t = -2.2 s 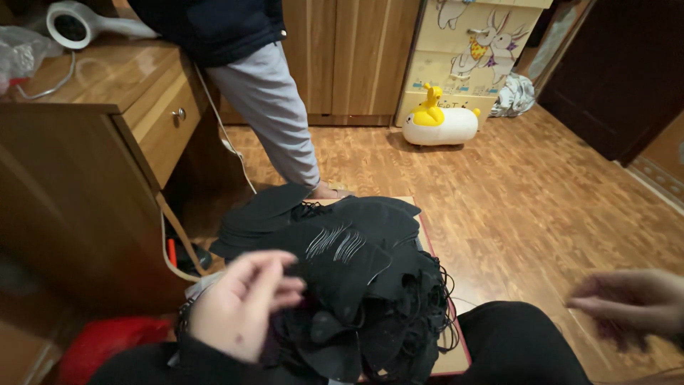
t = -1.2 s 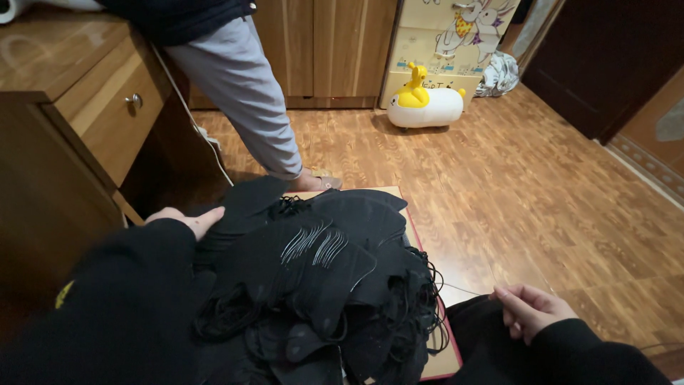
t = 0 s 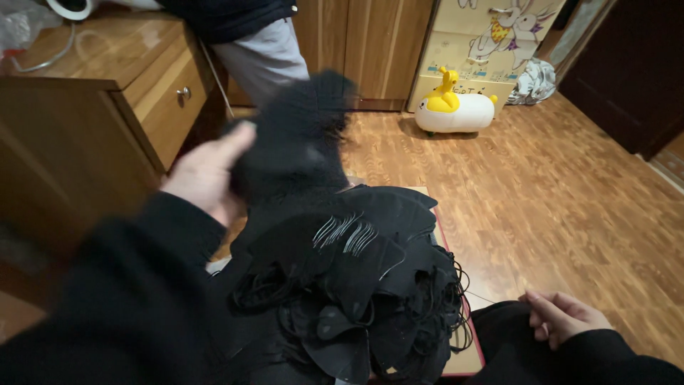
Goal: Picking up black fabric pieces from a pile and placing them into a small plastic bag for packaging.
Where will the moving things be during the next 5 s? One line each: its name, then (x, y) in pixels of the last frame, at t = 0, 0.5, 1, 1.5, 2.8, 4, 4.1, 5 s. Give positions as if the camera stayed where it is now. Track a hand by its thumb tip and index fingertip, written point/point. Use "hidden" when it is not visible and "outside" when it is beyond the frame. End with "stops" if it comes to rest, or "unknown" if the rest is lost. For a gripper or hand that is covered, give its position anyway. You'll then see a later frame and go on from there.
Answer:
stack of black fabric masks: (294, 139) (355, 248) (355, 248) (351, 253) (344, 263) (344, 263) (344, 263) hidden
small bundle of black fabric masks: hidden hidden hidden hidden (228, 228) (249, 229) (266, 226) (354, 240)
black fabric mask: hidden hidden hidden hidden hidden (350, 234) (359, 228) (362, 223)
left hand: (252, 128)/(263, 129) (319, 195)/(300, 178) (297, 240)/(297, 223) (257, 232)/(283, 230) (200, 234)/(208, 200) (247, 234)/(254, 200) (255, 228)/(262, 198) (323, 209)/(344, 192)
right hand: (530, 291)/(522, 302) (503, 269)/(507, 283) (363, 233)/(343, 196) (367, 218)/(375, 200) (334, 230)/(340, 199) (356, 219)/(364, 196) (374, 193)/(380, 188) (375, 187)/(375, 186)

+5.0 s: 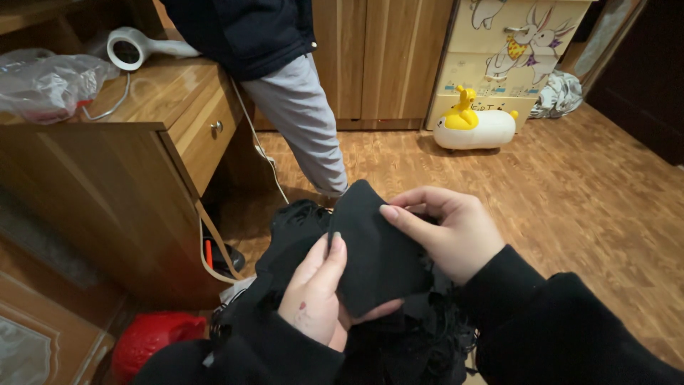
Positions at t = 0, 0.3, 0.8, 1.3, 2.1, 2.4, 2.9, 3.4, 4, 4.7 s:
small bundle of black fabric masks: (369, 262) (372, 263) (375, 266) (366, 273) (358, 275) (359, 277) (359, 277) (357, 275) (364, 277) (385, 296)
black fabric mask: (376, 246) (380, 252) (379, 261) hidden hidden hidden hidden hidden hidden hidden
black fabric mask: hidden hidden hidden hidden (411, 220) (411, 218) (453, 192) (372, 270) (372, 274) hidden
left hand: (339, 235)/(359, 217) (351, 236)/(369, 216) (349, 250)/(357, 234) (355, 256)/(371, 250) (339, 254)/(355, 256) (339, 256)/(356, 257) (337, 257)/(350, 260) (317, 243)/(366, 254) (364, 264)/(376, 264) (387, 263)/(397, 269)
right hand: (387, 213)/(388, 211) (388, 219)/(387, 212) (384, 226)/(380, 225) (376, 228)/(375, 232) (432, 221)/(448, 218) (430, 222)/(436, 230) (493, 187)/(493, 188) (383, 232)/(369, 214) (371, 235)/(366, 228) (363, 248)/(354, 231)

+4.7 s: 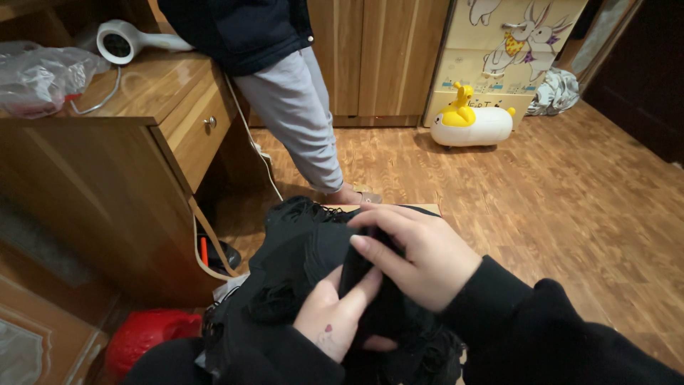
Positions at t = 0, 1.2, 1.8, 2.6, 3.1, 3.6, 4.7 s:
small bundle of black fabric masks: (379, 294) (351, 271) (351, 275) (352, 275) (355, 274) (359, 282) (367, 279)
black fabric mask: hidden (408, 221) (423, 210) (465, 236) (427, 262) (377, 273) hidden
left hand: (382, 261)/(392, 267) (322, 246)/(343, 253) (324, 247)/(341, 253) (325, 249)/(345, 252) (337, 245)/(351, 255) (335, 243)/(375, 250) (363, 259)/(377, 273)
right hand: (357, 245)/(349, 228) (422, 233)/(425, 220) (452, 210)/(449, 218) (468, 216)/(464, 229) (435, 226)/(416, 218) (374, 231)/(379, 233) (390, 254)/(378, 219)

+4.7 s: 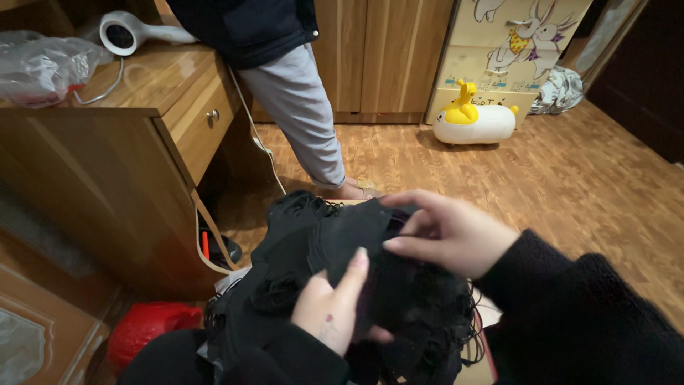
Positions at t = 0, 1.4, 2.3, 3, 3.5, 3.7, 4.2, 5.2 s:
small bundle of black fabric masks: (369, 273) (361, 269) (361, 271) (364, 275) (370, 274) (369, 275) (379, 286) (366, 267)
black fabric mask: hidden (395, 208) (454, 171) (377, 266) (376, 271) (374, 272) hidden hidden
left hand: (366, 252)/(379, 267) (338, 250)/(358, 271) (343, 251)/(362, 270) (326, 235)/(376, 247) (371, 255)/(378, 247) (373, 260)/(382, 258) (370, 255)/(368, 241) (352, 248)/(360, 263)
right hand: (392, 248)/(381, 213) (418, 204)/(415, 217) (488, 166)/(477, 166) (370, 226)/(376, 229) (374, 224)/(365, 217) (371, 233)/(361, 215) (363, 241)/(348, 193) (409, 202)/(420, 217)

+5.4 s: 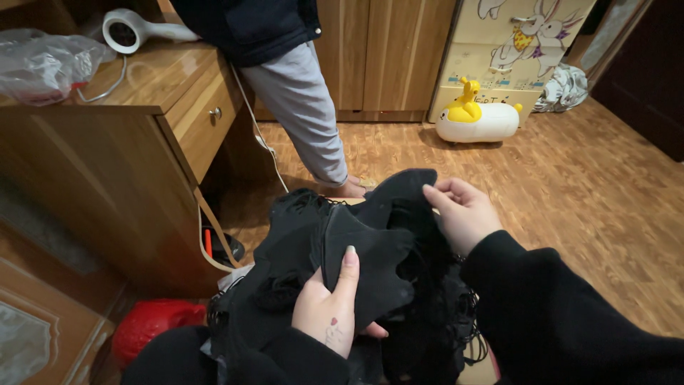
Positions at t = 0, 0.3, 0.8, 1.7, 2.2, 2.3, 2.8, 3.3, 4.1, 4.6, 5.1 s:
small bundle of black fabric masks: (369, 265) (366, 266) (363, 267) (364, 275) (377, 274) (382, 288) (372, 279) (372, 275) (376, 276) (383, 282) (380, 281)
black fabric mask: (406, 192) (430, 191) (472, 192) (374, 264) hidden hidden hidden hidden hidden hidden hidden
black fabric mask: hidden hidden hidden hidden hidden hidden hidden (433, 218) (429, 207) (422, 209) (430, 203)
left hand: (354, 247)/(363, 268) (351, 247)/(356, 264) (343, 244)/(361, 264) (357, 245)/(379, 256) (379, 263)/(382, 261) (384, 262)/(392, 263) (368, 259)/(377, 285) (365, 258)/(379, 277) (371, 259)/(385, 277) (381, 262)/(388, 284) (376, 261)/(385, 277)
right hand: (425, 189)/(429, 199) (461, 181)/(457, 189) (495, 189)/(482, 193) (380, 229)/(376, 220) (371, 227)/(355, 189) (361, 237)/(341, 218) (431, 181)/(426, 178) (438, 218)/(441, 213) (434, 211)/(444, 206) (427, 207)/(434, 210) (441, 198)/(447, 201)

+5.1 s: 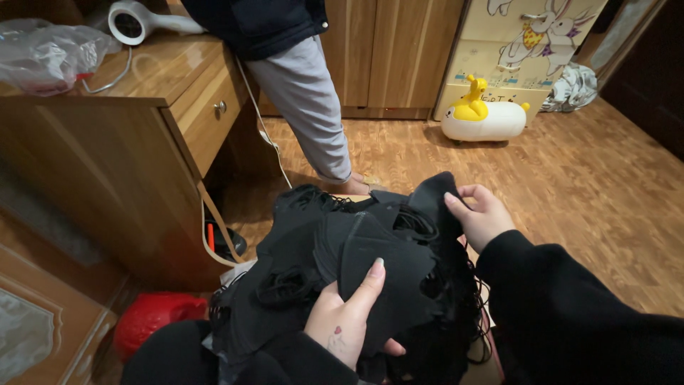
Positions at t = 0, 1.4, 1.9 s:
small bundle of black fabric masks: (385, 278) (368, 271) (374, 277)
black fabric mask: (435, 201) (419, 187) (388, 269)
left hand: (381, 258)/(390, 274) (357, 255)/(373, 250) (340, 242)/(392, 255)
right hand: (447, 196)/(453, 199) (445, 174)/(439, 171) (394, 236)/(394, 229)

